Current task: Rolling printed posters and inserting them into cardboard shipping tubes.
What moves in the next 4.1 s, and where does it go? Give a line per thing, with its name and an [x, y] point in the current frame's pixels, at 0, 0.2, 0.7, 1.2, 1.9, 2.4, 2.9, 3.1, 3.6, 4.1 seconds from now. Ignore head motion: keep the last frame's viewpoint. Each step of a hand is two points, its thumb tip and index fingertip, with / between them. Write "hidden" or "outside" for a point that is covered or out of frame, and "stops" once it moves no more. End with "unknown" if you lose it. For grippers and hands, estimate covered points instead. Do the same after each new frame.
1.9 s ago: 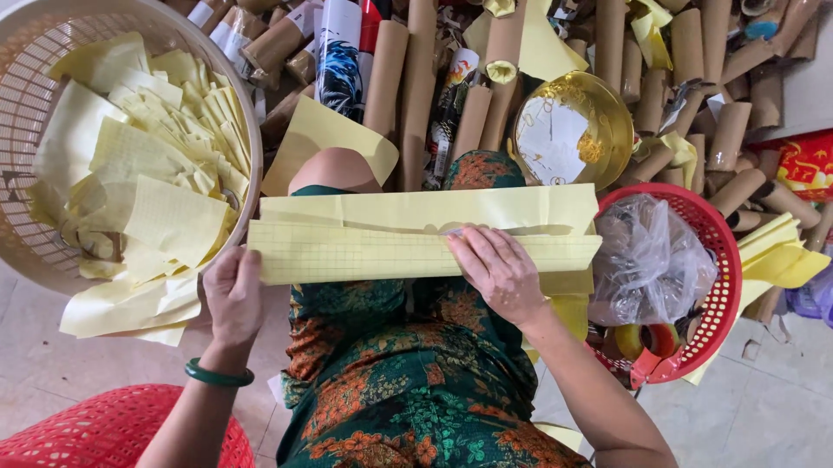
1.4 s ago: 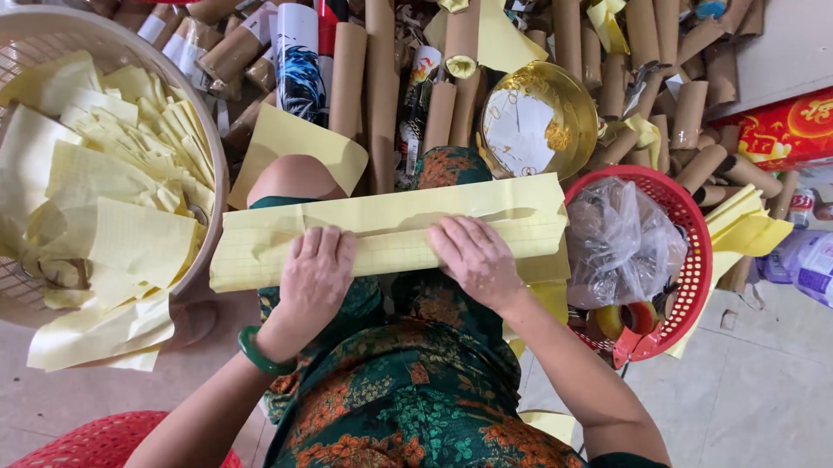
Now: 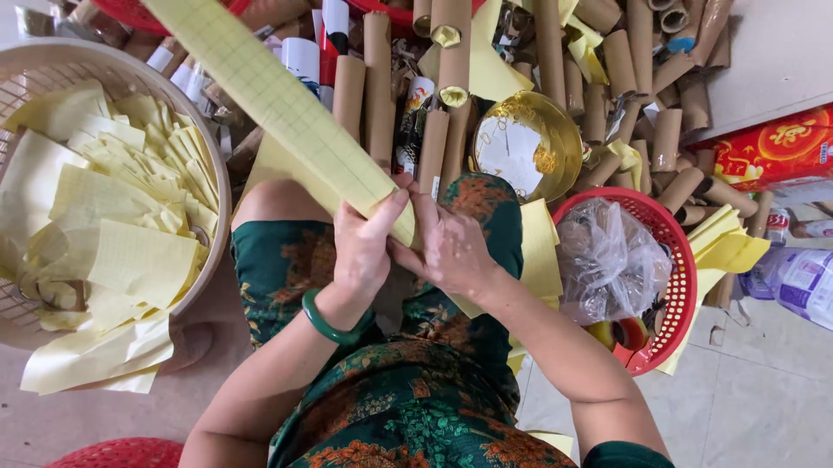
large yellow gridded paper sheet: [306, 124] [343, 125] [428, 175] [435, 204] [364, 135] [334, 179] [283, 119] [270, 116] [273, 124] [246, 80]
left hand: [397, 192]/[394, 177] [397, 176]/[396, 161] [414, 270]/[453, 234] [428, 288]/[456, 254] [394, 183]/[407, 174] [266, 95]/[306, 100] [276, 98]/[291, 100] [262, 91]/[275, 102] [263, 100]/[277, 118] [337, 132]/[320, 127]
right hand: [391, 242]/[413, 194] [399, 226]/[422, 183] [538, 173]/[495, 202] [583, 160]/[505, 41] [429, 138]/[441, 66] [406, 240]/[383, 175] [389, 198]/[399, 173] [411, 203]/[418, 187] [363, 207]/[376, 176] [433, 164]/[436, 155]

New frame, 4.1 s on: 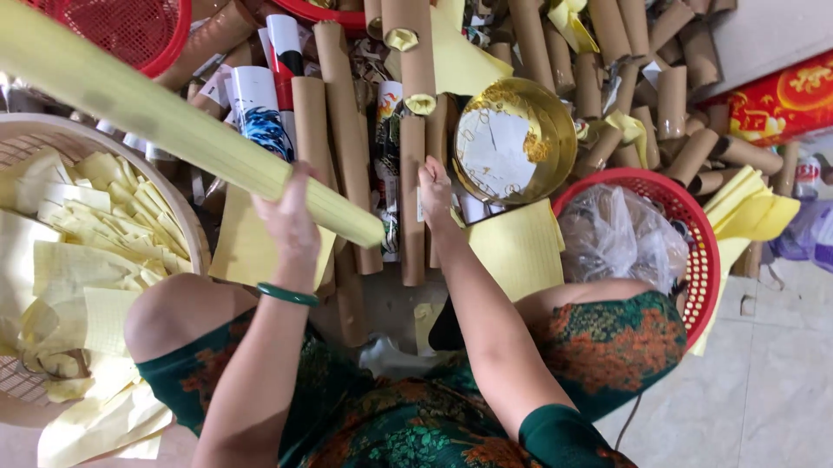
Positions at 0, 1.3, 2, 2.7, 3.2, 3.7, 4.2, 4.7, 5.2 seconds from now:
large yellow gridded paper sheet: [195, 137] [251, 205] [509, 399] [296, 192] [289, 189] [251, 241] [310, 181] [290, 190] [591, 252]
cardboard tube with white label: [413, 200] [415, 290] hidden hidden hidden hidden [456, 298] hidden hidden
left hand: [303, 170]/[285, 167] [352, 236]/[328, 201] [440, 325]/[452, 293] [421, 254]/[410, 246] [448, 276]/[430, 253] [445, 271]/[431, 252] [436, 271]/[427, 246] [424, 270]/[418, 253] [443, 279]/[424, 252]
right hand: [422, 168]/[425, 158] [387, 306]/[390, 258] [393, 309]/[388, 276] [384, 310]/[394, 248] [396, 278]/[412, 228] [399, 282]/[419, 236] [397, 292]/[411, 232] [396, 321]/[397, 239] [393, 298]/[407, 236]

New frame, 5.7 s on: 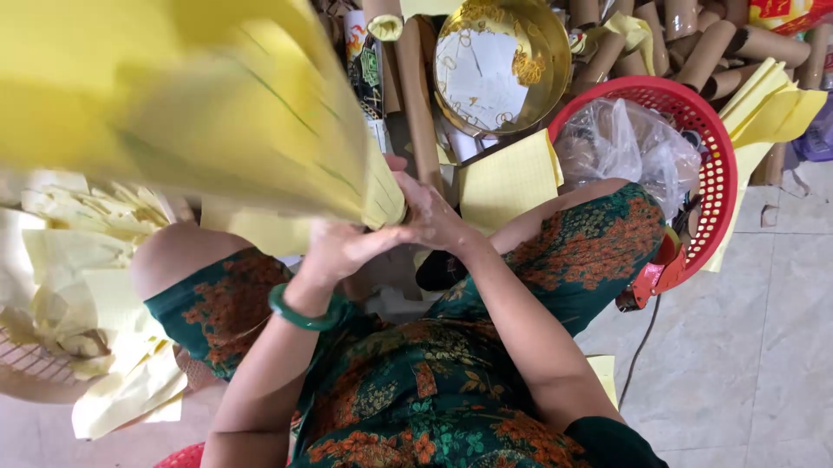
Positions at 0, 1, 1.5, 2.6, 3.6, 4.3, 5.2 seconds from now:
large yellow gridded paper sheet: [234, 117] [362, 186] [406, 210] [388, 203] outside hidden hidden
cardboard tube with white label: hidden hidden [399, 196] [382, 202] outside outside outside
long plain cardboard tube: [319, 101] [319, 101] [319, 101] [319, 101] [319, 101] [319, 101] [313, 81]
left hand: [408, 232]/[395, 173] [418, 216]/[375, 166] [408, 235]/[400, 218] [390, 231]/[378, 180] outside [328, 4]/outside [330, 102]/[322, 96]
right hand: [380, 241]/[372, 175] [393, 271]/[383, 194] [421, 224]/[409, 208] [404, 221]/[397, 215] [396, 155]/[395, 143] [386, 140]/[370, 93] [382, 128]/[370, 88]

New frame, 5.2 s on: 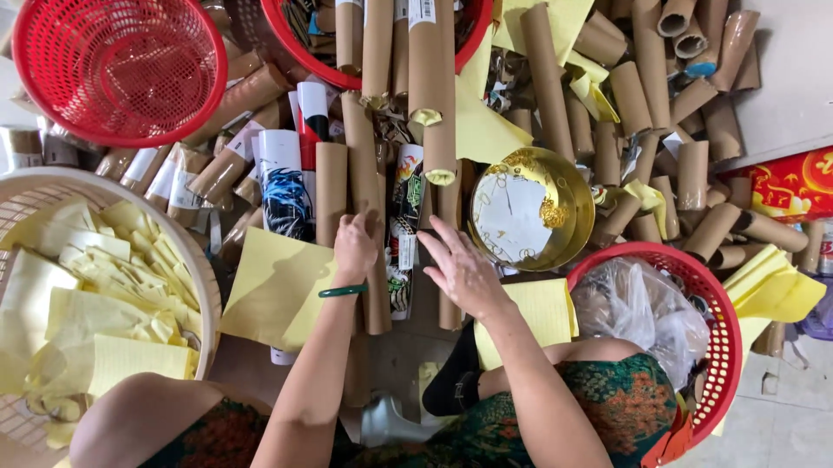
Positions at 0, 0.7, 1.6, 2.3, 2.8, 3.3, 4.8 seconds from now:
long plain cardboard tube: [367, 212] [386, 236] [396, 219] [416, 176] [423, 189] [421, 194] [417, 155]
left hand: [372, 217]/[365, 210] [393, 260]/[388, 241] [395, 229]/[391, 210] [411, 240]/[412, 221] [402, 233]/[405, 221] [397, 230]/[398, 217] [391, 235]/[401, 216]
right hand: [424, 267]/[421, 232] [430, 274]/[427, 241] [392, 290]/[420, 249] [403, 297]/[429, 250] [406, 301]/[422, 257] [406, 293]/[421, 252] [419, 292]/[436, 237]

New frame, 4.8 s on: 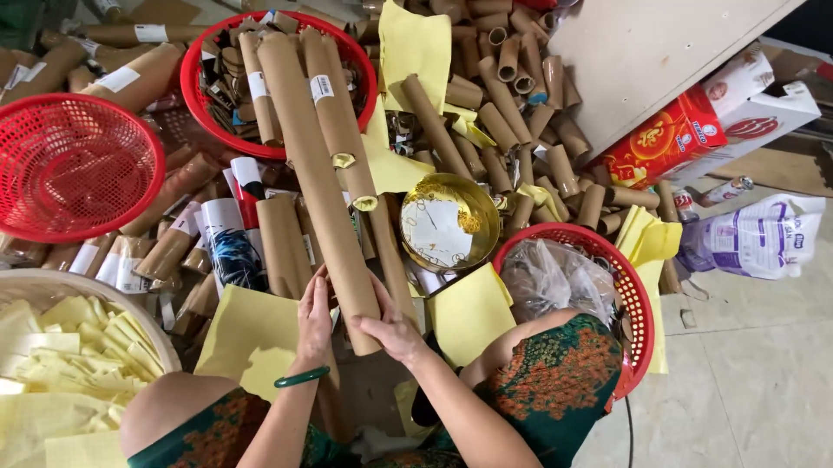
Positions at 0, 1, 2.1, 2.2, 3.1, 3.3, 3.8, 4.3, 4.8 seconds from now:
long plain cardboard tube: [320, 195] [336, 235] [337, 225] [338, 226] stops
left hand: [322, 280]/[328, 264] [334, 284]/[340, 282] stops
right hand: [355, 320]/[361, 271] [360, 300]/[352, 288] [360, 297]/[353, 288] [360, 297]/[353, 288] [360, 298]/[354, 288] [361, 298]/[354, 288] [362, 298]/[355, 289] [360, 299]/[355, 289] [354, 311]/[354, 291]

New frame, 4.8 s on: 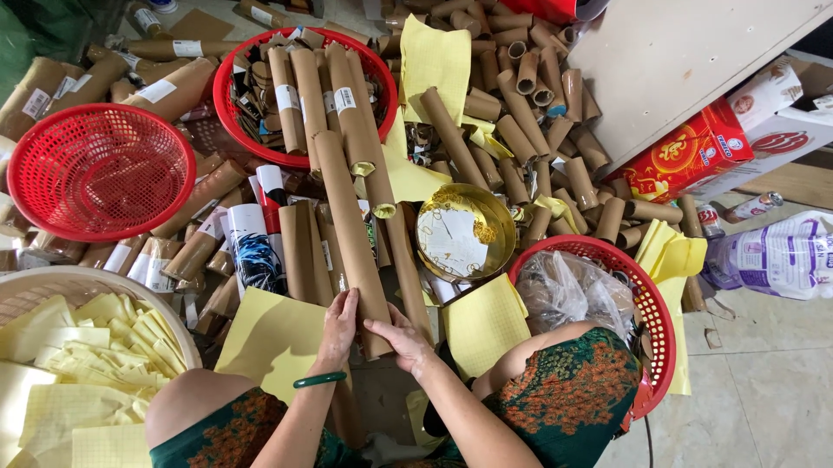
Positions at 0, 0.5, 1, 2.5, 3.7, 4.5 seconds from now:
long plain cardboard tube: [353, 243] [336, 203] [338, 196] [334, 192] [347, 229] [345, 227]
small square yellow paper sheet: [272, 342] [272, 342] [272, 342] [272, 342] [312, 295] [139, 257]
left hand: [352, 292]/[357, 290] [349, 297]/[347, 290] [347, 289]/[350, 281] [349, 289]/[355, 275] [287, 250]/[282, 250] [198, 326]/[205, 317]
right hand: [368, 321]/[369, 302] [354, 336]/[368, 296] [356, 322]/[368, 284] [354, 320]/[366, 281] [369, 308]/[373, 298] [366, 306]/[376, 295]

